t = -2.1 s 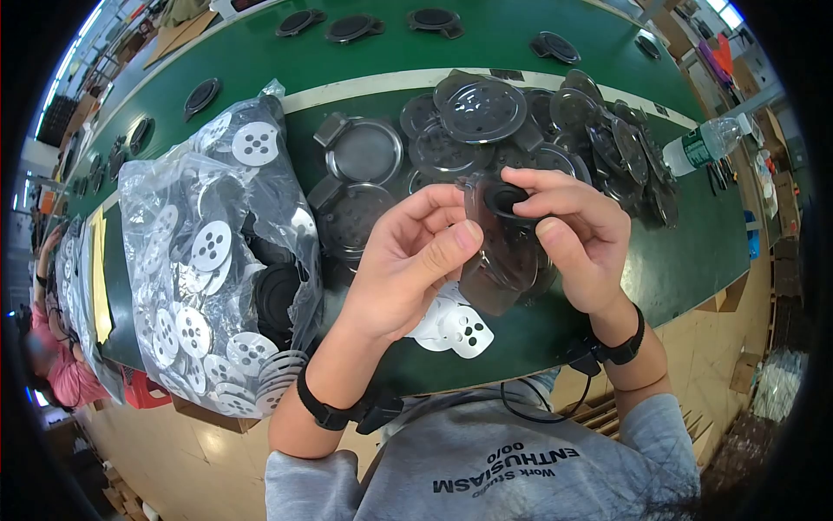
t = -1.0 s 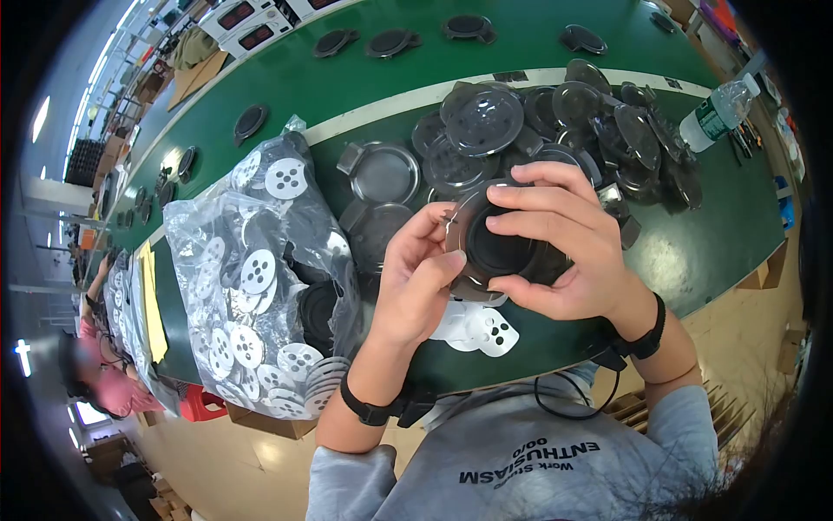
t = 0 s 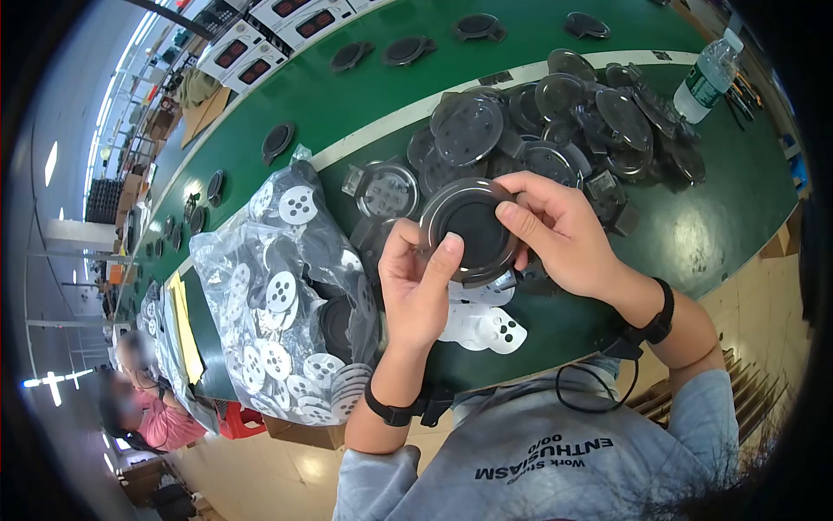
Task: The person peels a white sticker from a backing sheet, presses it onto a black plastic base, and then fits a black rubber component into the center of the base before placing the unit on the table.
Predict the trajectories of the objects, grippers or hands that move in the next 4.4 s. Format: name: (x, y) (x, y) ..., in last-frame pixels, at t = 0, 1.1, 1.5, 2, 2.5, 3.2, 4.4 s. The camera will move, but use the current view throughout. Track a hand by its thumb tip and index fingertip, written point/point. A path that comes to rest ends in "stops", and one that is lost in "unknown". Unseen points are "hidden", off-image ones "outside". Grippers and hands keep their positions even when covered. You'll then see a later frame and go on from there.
smoky translucent plastic base: (470, 232) (360, 89) (508, 1) stops
black round rubber pad: (475, 234) (359, 86) outside stops
black round rubber pad: hidden hidden (335, 332) (300, 353) (485, 234) (471, 229) (468, 224)
left hand: (454, 238)/(436, 248) (330, 148)/(313, 140) (351, 345)/(336, 320) (302, 354)/(295, 342) (460, 259)/(459, 230) (477, 265)/(471, 249) (473, 261)/(469, 245)
right hand: (493, 223)/(486, 198) (498, 260)/(482, 204) (489, 296)/(465, 257) (485, 289)/(464, 260) (510, 237)/(509, 205) (498, 257)/(494, 241) (499, 254)/(492, 240)

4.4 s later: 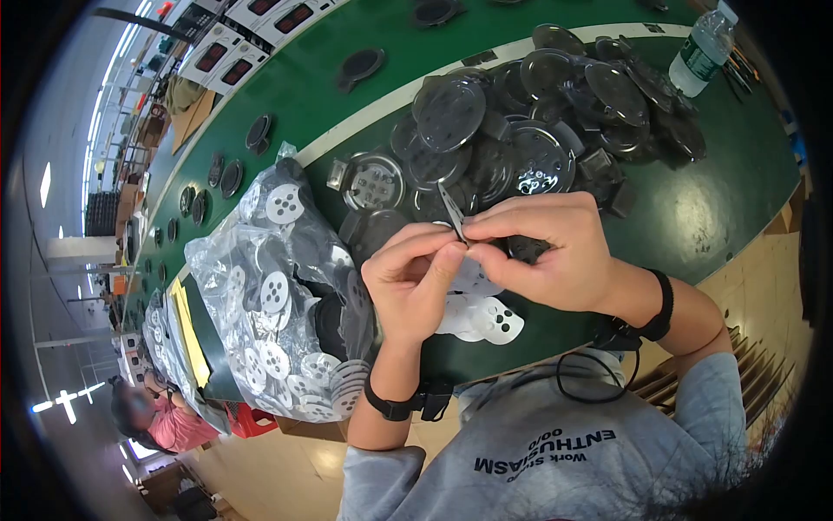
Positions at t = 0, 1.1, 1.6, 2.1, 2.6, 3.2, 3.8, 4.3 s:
black round rubber pad: (450, 215) (462, 219) (354, 203) (470, 259) (478, 245) (503, 173) (488, 252) (473, 262)
white perforated sticker backing: (453, 211) (464, 226) (466, 277) stops
smoky translucent plastic base: (216, 171) (216, 171) (216, 171) (216, 171) (232, 146) (244, 129) (324, 157) (406, 237)
left hand: (459, 253)/(455, 236) (459, 243)/(451, 241) (326, 234)/(325, 232) (442, 250)/(427, 244) (262, 153)/(256, 150) (246, 135)/(239, 138) (286, 187)/(301, 149) (410, 280)/(385, 213)
right hand: (485, 246)/(475, 232) (488, 249)/(498, 236) (469, 265)/(479, 263) (492, 287)/(482, 261) (510, 271)/(493, 241) (533, 199)/(529, 187) (509, 295)/(499, 232) (497, 294)/(481, 232)

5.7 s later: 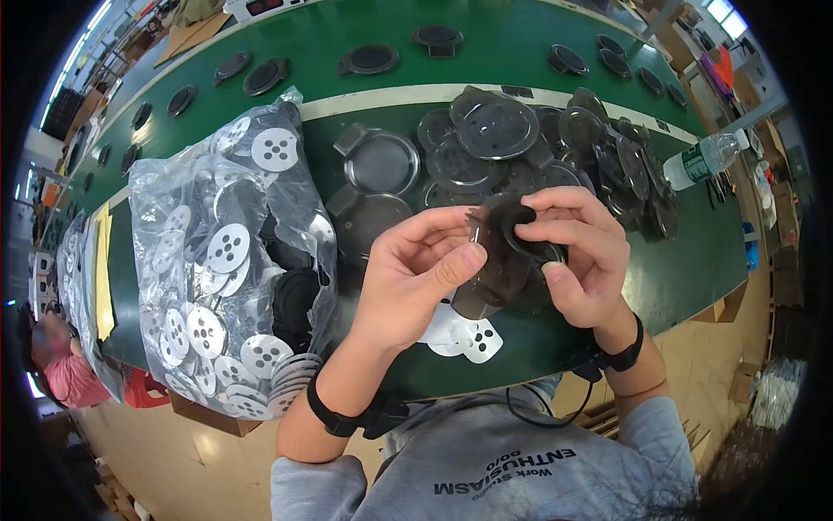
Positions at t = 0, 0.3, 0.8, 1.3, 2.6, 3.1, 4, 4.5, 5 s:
black round rubber pad: (527, 232) (518, 232) (513, 230) (508, 238) (492, 249) (476, 211) (504, 9) stops
smoky translucent plastic base: (495, 254) (494, 259) (495, 261) (496, 260) (498, 246) (474, 211) (501, 11) stops
black round rubber pad: hidden hidden hidden hidden hidden hidden (294, 302) (282, 322) (537, 230)
left hand: (474, 256)/(474, 211) (468, 249)/(468, 213) (469, 241)/(467, 215) (468, 238)/(466, 218) (486, 258)/(460, 232) (498, 192)/(458, 207) (309, 328)/(291, 291) (287, 325)/(274, 322) (510, 255)/(506, 218)
right hand: (546, 268)/(528, 230) (539, 265)/(521, 232) (535, 261)/(516, 232) (522, 276)/(511, 234) (528, 239)/(514, 223) (518, 254)/(516, 190) (507, 295)/(502, 245) (505, 297)/(497, 262) (557, 237)/(545, 196)

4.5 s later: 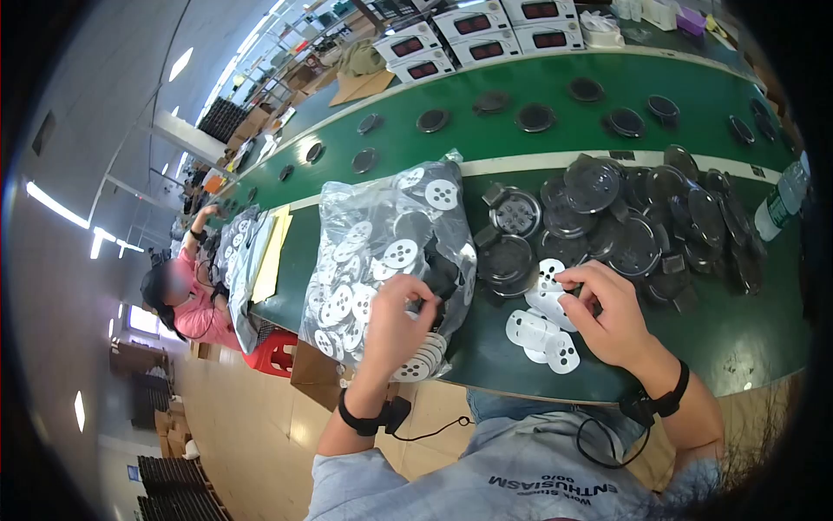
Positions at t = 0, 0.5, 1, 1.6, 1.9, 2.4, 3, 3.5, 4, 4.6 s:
black round rubber pad: (427, 300) (588, 257) (584, 249) (582, 255) (578, 251) (580, 252) (578, 250) (584, 255) (513, 224) (709, 200)
white perforated sticker backing: hidden (577, 260) (580, 257) (574, 263) (570, 259) (571, 259) (569, 257) (576, 261) (560, 308) (556, 313)
left hand: (429, 303)/(422, 296) (567, 270)/(568, 247) (570, 278)/(575, 268) (577, 283)/(578, 270) (573, 281)/(575, 269) (577, 281)/(578, 270) (575, 283)/(577, 269) (576, 279)/(578, 269) (483, 223)/(495, 217) (622, 183)/(620, 190)
right hand: (568, 304)/(563, 277) (602, 262)/(595, 234) (589, 274)/(594, 260) (596, 277)/(595, 265) (593, 275)/(595, 264) (595, 277)/(596, 265) (595, 280)/(594, 267) (592, 278)/(603, 272) (583, 300)/(590, 289) (722, 215)/(719, 184)

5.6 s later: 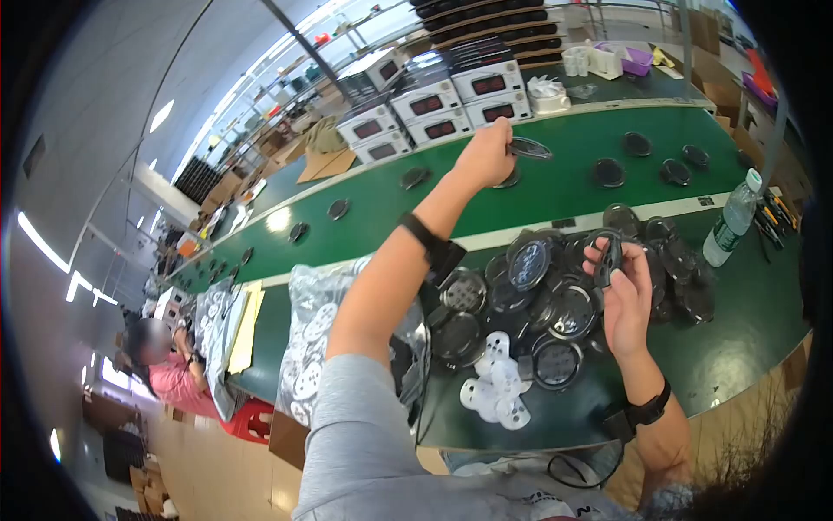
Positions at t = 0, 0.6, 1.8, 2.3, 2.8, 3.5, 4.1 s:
black round rubber pad: (607, 258) (529, 346) (526, 315) (527, 315) (524, 321) (513, 329) (516, 333)
smoky translucent plastic base: (527, 148) (484, 339) (515, 332) (518, 331) (521, 326) (512, 328) (513, 330)
left hand: (507, 155)/(504, 142) (467, 374)/(455, 348) (506, 348)/(498, 316) (506, 346)/(498, 315) (504, 344)/(498, 316) stops
right hand: (615, 271)/(614, 246) (521, 380)/(516, 338) (527, 328)/(522, 303) (528, 328)/(522, 304) (522, 342)/(521, 308) (515, 354)/(516, 317) (536, 324)/(534, 308)

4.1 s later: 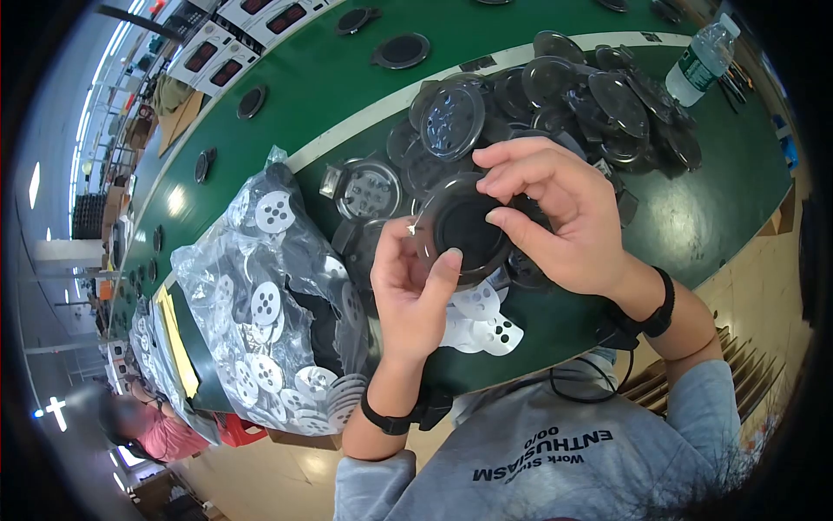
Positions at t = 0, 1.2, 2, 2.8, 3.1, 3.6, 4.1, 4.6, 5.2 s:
black round rubber pad: (470, 234) (443, 208) (352, 28) (352, 28) (352, 28) (352, 28) (352, 28) hidden hidden
smoky translucent plastic base: (463, 231) (438, 209) (354, 30) (354, 30) (354, 30) (354, 30) (354, 30) hidden hidden
rubber pad with white backing: hidden hidden (317, 311) (462, 236) (455, 234) (458, 239) stops
left hand: (455, 249)/(430, 219) (415, 217)/(401, 238) (328, 328)/(311, 309) (442, 272)/(449, 246) (459, 281)/(450, 261) (472, 279)/(461, 264) (464, 276)/(456, 267) (461, 276)/(455, 269) (470, 275)/(458, 269)
right hand: (502, 212)/(493, 188) (481, 235)/(474, 177) (478, 285)/(457, 254) (489, 267)/(487, 253) (481, 268)/(481, 254) (487, 267)/(483, 256) (486, 271)/(483, 260) (486, 272)/(478, 261) (487, 269)/(487, 259)

